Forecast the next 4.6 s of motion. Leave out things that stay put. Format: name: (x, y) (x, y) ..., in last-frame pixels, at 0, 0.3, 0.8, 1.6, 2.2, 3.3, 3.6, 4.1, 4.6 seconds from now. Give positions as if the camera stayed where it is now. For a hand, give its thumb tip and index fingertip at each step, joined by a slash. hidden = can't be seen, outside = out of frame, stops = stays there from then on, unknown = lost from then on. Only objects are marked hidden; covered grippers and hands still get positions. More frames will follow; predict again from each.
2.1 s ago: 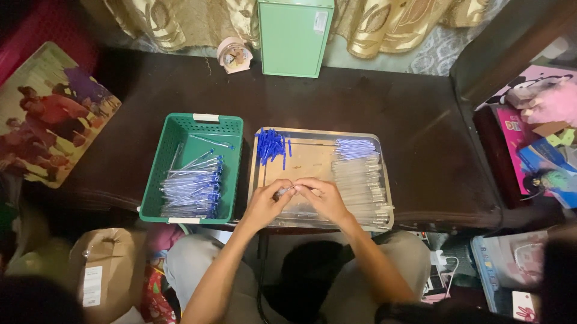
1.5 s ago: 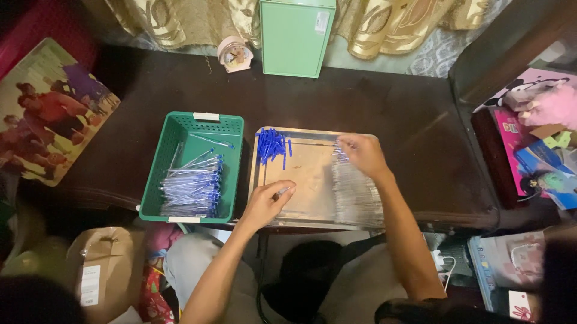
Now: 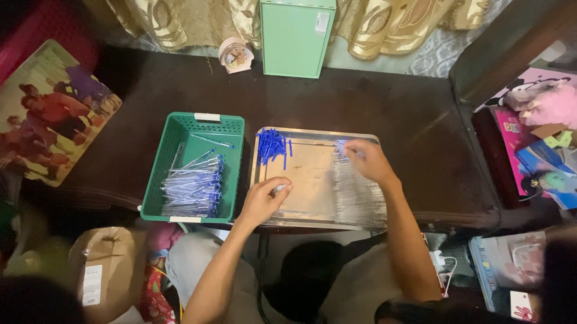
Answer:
thin pen ink refill: hidden (329, 175) (318, 180) (314, 183) (302, 180) hidden hidden hidden hidden
right hand: (345, 153)/(343, 149) (327, 180)/(324, 176) (316, 185)/(313, 181) (311, 191)/(306, 179) (312, 184)/(305, 170) (289, 157)/(288, 143) (289, 151)/(288, 144) (298, 148)/(298, 145) (303, 158)/(306, 148)

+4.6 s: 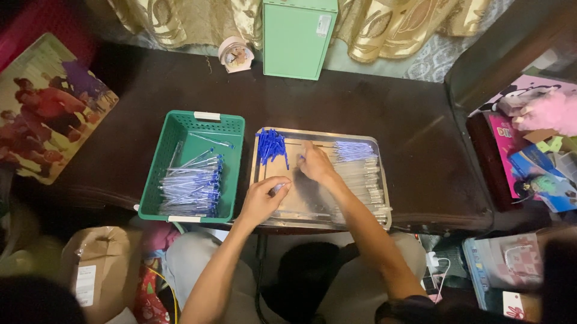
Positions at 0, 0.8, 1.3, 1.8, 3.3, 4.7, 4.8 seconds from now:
clear pen barrel: (277, 188) (282, 193) (283, 192) (284, 192) (283, 196) (270, 199) (270, 195)
blue pen plunger: hidden (317, 179) (308, 181) (302, 184) (293, 192) stops
left hand: (288, 188)/(290, 185) (295, 193)/(297, 192) stops
right hand: (302, 159)/(305, 151) (320, 176)/(315, 168) (312, 177)/(315, 173) (308, 179)/(311, 177) (297, 189)/(302, 185) (294, 191)/(292, 189) (298, 189)/(295, 185)

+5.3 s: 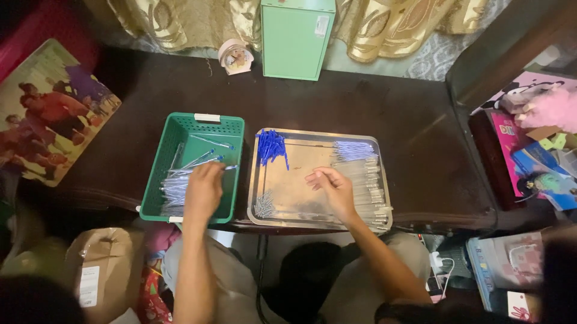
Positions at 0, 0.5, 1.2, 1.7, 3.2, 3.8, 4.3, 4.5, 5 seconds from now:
clear pen barrel: (212, 171) (198, 175) hidden hidden hidden hidden hidden hidden hidden
clear pen barrel: hidden hidden hidden hidden hidden hidden (286, 174) (279, 174) (272, 173)
left hand: (220, 172)/(227, 171) (204, 179)/(209, 176) (192, 188)/(201, 176) (289, 185)/(297, 177) (362, 194)/(359, 187) (353, 195)/(357, 187) (281, 183)/(295, 167) (280, 185)/(289, 168) (274, 176)/(281, 168)
right hand: (318, 173)/(314, 171) (320, 172)/(316, 171) (334, 165)/(330, 163) (363, 148)/(359, 147) (366, 151)/(362, 150) (364, 151)/(361, 149) (307, 191)/(302, 179) (290, 208)/(281, 194) (273, 216)/(271, 206)

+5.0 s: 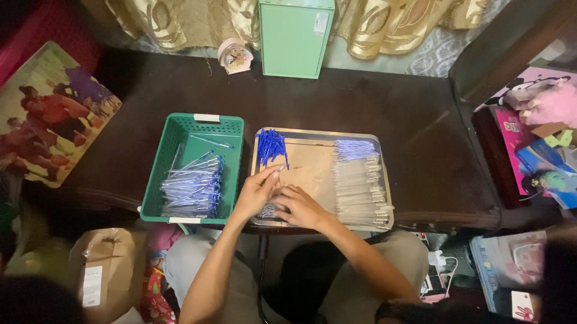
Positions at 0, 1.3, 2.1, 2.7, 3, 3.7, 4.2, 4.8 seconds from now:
clear pen barrel: (274, 173) (278, 184) (285, 187) (288, 187) (284, 190) stops
left hand: (276, 176)/(283, 167) (286, 184)/(292, 174) (292, 191)/(299, 184) (294, 191)/(300, 183) (293, 190)/(300, 182) (295, 191)/(297, 187) (293, 191)/(296, 188) (292, 188)/(296, 183)
right hand: (275, 215)/(273, 205) (293, 192)/(291, 187) (300, 185)/(297, 181) (312, 175)/(303, 169) (338, 152)/(334, 145) (360, 149)/(357, 144) (359, 149)/(358, 149) (333, 167)/(329, 162)

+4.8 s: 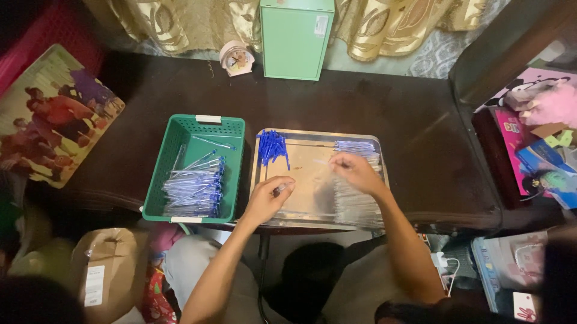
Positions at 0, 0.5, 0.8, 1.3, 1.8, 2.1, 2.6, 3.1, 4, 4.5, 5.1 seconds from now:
thin pen ink refill: (332, 164) (320, 180) (319, 181) (317, 183) (311, 185) (307, 183) (301, 176) (297, 176) hidden hidden hidden
blue pen plunger: (288, 163) (288, 163) (288, 163) (288, 163) (288, 163) (288, 163) (288, 163) (288, 163) hidden hidden (316, 182)
right hand: (332, 168)/(328, 163) (322, 184)/(317, 179) (320, 185)/(316, 181) (318, 187)/(311, 179) (313, 194)/(308, 173) (313, 191)/(308, 173) (308, 180)/(304, 171) (289, 167)/(292, 148) (286, 154)/(284, 146) (285, 159)/(289, 148) (318, 173)/(313, 168)

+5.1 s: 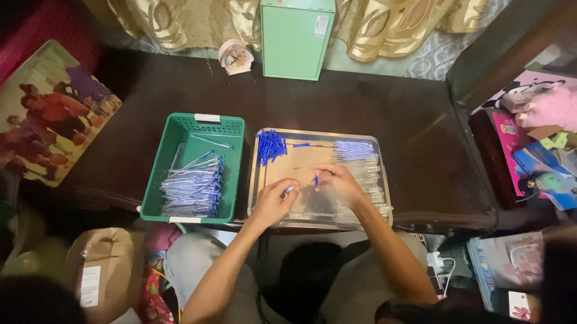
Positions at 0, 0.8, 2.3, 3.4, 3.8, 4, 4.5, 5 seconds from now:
clear pen barrel: (288, 190) (290, 192) (287, 190) (279, 196) (276, 197) (272, 196) (212, 174) (198, 175)
blue pen plunger: (316, 181) (313, 181) (302, 185) (296, 190) (296, 189) (296, 187) (233, 168) hidden
left hand: (297, 190)/(299, 189) (301, 193)/(303, 189) (301, 192)/(297, 187) (297, 194)/(295, 190) (296, 193)/(293, 189) (299, 192)/(295, 187) (229, 175)/(232, 169) (206, 179)/(213, 176)
right hand: (317, 172)/(312, 168) (315, 179)/(312, 173) (307, 182)/(305, 175) (304, 188)/(303, 181) (301, 190)/(298, 180) (302, 191)/(298, 180) (326, 175)/(318, 169) (326, 175)/(319, 173)

